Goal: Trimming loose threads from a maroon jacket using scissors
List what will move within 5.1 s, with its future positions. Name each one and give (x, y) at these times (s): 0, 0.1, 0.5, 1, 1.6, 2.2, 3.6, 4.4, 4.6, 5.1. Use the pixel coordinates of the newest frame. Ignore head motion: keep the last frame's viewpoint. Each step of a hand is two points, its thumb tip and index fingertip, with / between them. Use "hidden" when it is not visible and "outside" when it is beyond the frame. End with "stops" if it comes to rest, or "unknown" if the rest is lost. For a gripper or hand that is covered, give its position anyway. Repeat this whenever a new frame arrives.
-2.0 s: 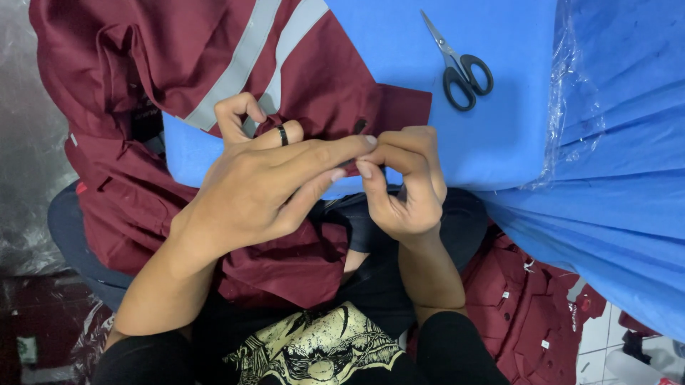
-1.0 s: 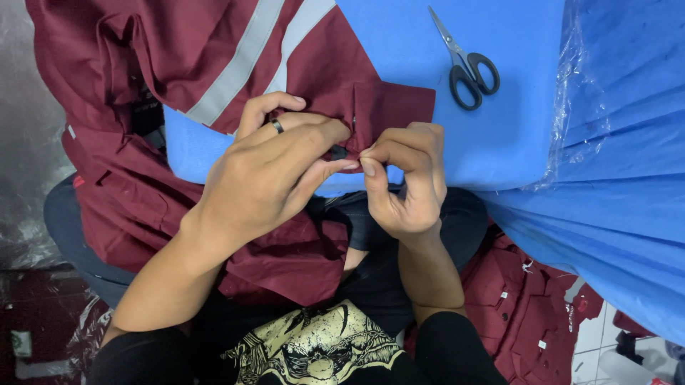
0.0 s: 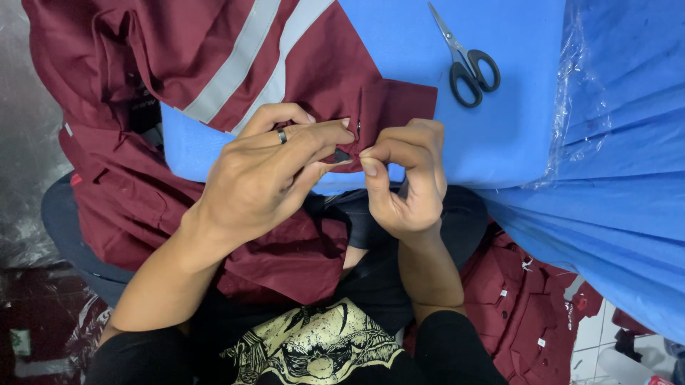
maroon jacket with reflective stripes: (182, 83) (181, 82) (184, 83) (180, 83) (178, 82) (182, 88) (167, 74) stops
black-handled scissors: (461, 57) (461, 57) (461, 57) (461, 57) (456, 81) (448, 142) (392, 142) (387, 144) stops
left hand: (330, 153)/(340, 129) (331, 154)/(340, 132) (326, 148)/(341, 134) (327, 153)/(343, 151) (307, 143)/(321, 139) (296, 131)/(316, 126) (293, 131)/(303, 129) (294, 129)/(309, 131) (297, 131)/(312, 133) (294, 131)/(316, 132)
right hand: (373, 157)/(373, 156) (373, 157)/(373, 156) (441, 151)/(436, 134) (477, 87)/(519, 56) (488, 96)/(471, 102) (454, 152)/(460, 131) (396, 152)/(428, 138) (390, 150)/(417, 138) (388, 152)/(416, 140) (385, 155)/(412, 142)

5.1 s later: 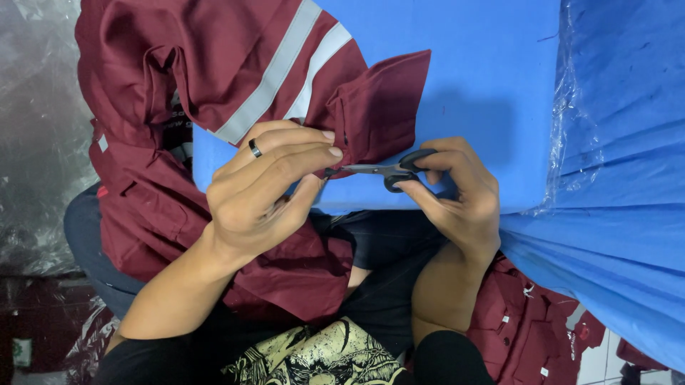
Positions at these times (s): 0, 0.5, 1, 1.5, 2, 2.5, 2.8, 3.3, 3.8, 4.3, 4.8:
black-handled scissors: (394, 171) (406, 163) (496, 103) (461, 96) (461, 96) (461, 96) (461, 96) (457, 111) (410, 177) (396, 179) (392, 179)
left hand: (316, 156)/(335, 157) (315, 152)/(328, 157) (319, 154)/(334, 160) (332, 162)/(347, 166) (338, 168)/(351, 170) (323, 158)/(344, 163) (312, 152)/(334, 164) (320, 156)/(335, 161) (315, 158)/(320, 177) (329, 158)/(320, 182) (333, 163)/(321, 187)
right hand: (394, 179)/(419, 169) (406, 172)/(433, 165) (486, 127)/(493, 110) (447, 150)/(444, 144) (366, 178)/(368, 177) (394, 231)/(392, 220) (468, 128)/(481, 102) (462, 138)/(477, 122) (411, 196)/(442, 176) (402, 195)/(432, 175) (402, 192)/(427, 175)

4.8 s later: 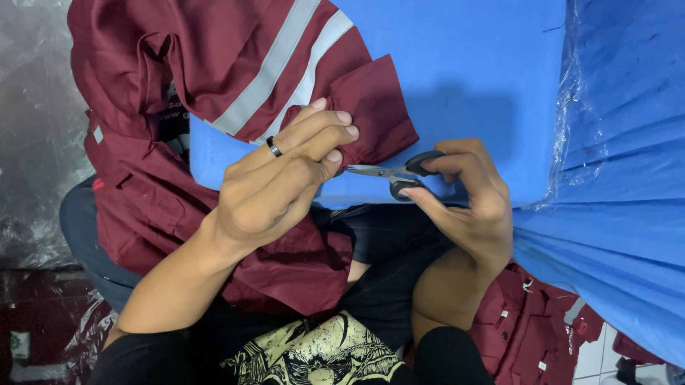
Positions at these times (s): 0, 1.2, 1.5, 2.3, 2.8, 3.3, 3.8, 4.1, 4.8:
black-handled scissors: (394, 172) (393, 175) (391, 174) (483, 104) (471, 89) stops
left hand: (334, 155)/(322, 180) (334, 152)/(318, 179) (336, 155)/(327, 175) (291, 135)/(282, 150) (334, 180)/(345, 199) (357, 192)/(368, 147) (335, 155)/(333, 113) (314, 146)/(333, 123) (331, 141)/(336, 139)
right hand: (403, 186)/(429, 169) (402, 189)/(428, 171) (402, 186)/(425, 173) (481, 126)/(497, 107) (439, 196)/(501, 107) (430, 171)/(435, 169) (471, 137)/(484, 127) (469, 138)/(486, 132) (452, 145)/(463, 168)

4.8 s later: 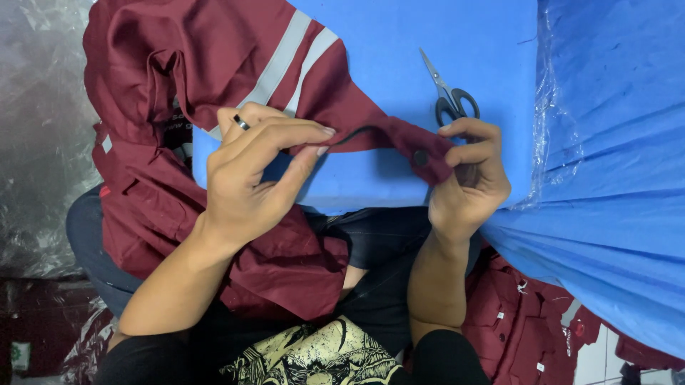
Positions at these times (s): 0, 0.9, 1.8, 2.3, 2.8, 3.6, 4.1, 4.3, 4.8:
left hand: (321, 141)/(325, 138) (305, 154)/(327, 176) (315, 129)/(308, 136) (337, 167)/(325, 173) (335, 168)/(326, 170) (372, 206)/(324, 193) (352, 185)/(329, 188) (345, 178)/(321, 189) (363, 201)/(333, 180)
right hand: (434, 145)/(445, 165) (437, 164)/(416, 171) (348, 176)/(374, 155) (337, 197)/(366, 160) (324, 200)/(357, 148) (374, 166)/(372, 167) (373, 174)/(372, 168) (365, 176)/(370, 168) (373, 178)/(375, 173)

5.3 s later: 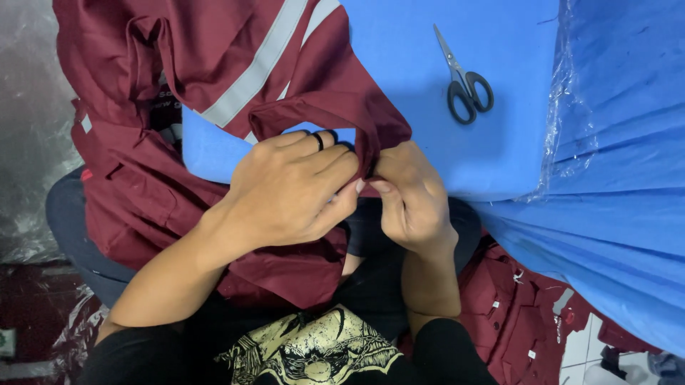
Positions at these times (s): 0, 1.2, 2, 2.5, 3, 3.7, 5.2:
maroon jacket with reflective stripes: (199, 90) (205, 98) (207, 98) (209, 95) (209, 95) (205, 104) (194, 107)
left hand: (359, 179)/(330, 184) (359, 214)/(326, 228) (335, 164)/(298, 186) (348, 209)/(355, 194) (279, 134)/(265, 158) (306, 130)/(273, 173) (346, 164)/(350, 156)
right hand: (380, 183)/(372, 171) (450, 156)/(425, 185) (348, 236)/(378, 165) (481, 190)/(487, 155) (417, 174)/(412, 165) (439, 170)/(432, 191) (351, 183)/(371, 162)

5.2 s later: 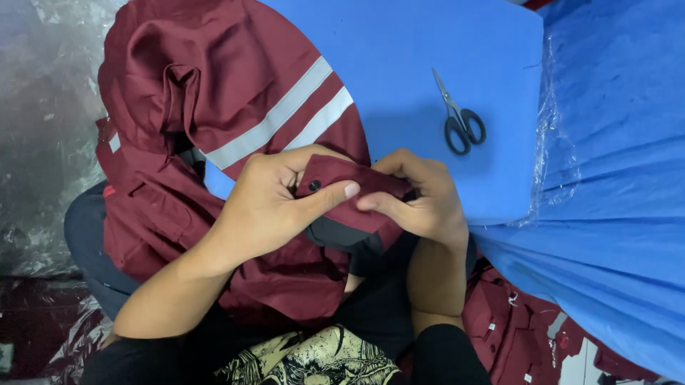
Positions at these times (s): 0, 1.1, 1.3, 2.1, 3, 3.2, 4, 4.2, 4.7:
maroon jacket with reflective stripes: (219, 133) (218, 115) (220, 116) (225, 131) (227, 134) (225, 135) (220, 138) (217, 138) (225, 128)
left hand: (356, 186)/(358, 179) (279, 135)/(288, 133) (265, 154)/(282, 150) (306, 158)/(310, 147) (313, 155)/(311, 163) (316, 154)/(314, 164) (348, 189)/(327, 177) (345, 218)/(330, 163) (331, 186)/(330, 124)
right hand: (356, 203)/(375, 184) (374, 173)/(383, 156) (392, 169)/(382, 168) (382, 166)/(399, 155) (373, 189)/(371, 153) (358, 229)/(359, 170) (356, 210)/(359, 171) (381, 171)/(384, 153) (418, 139)/(411, 147)

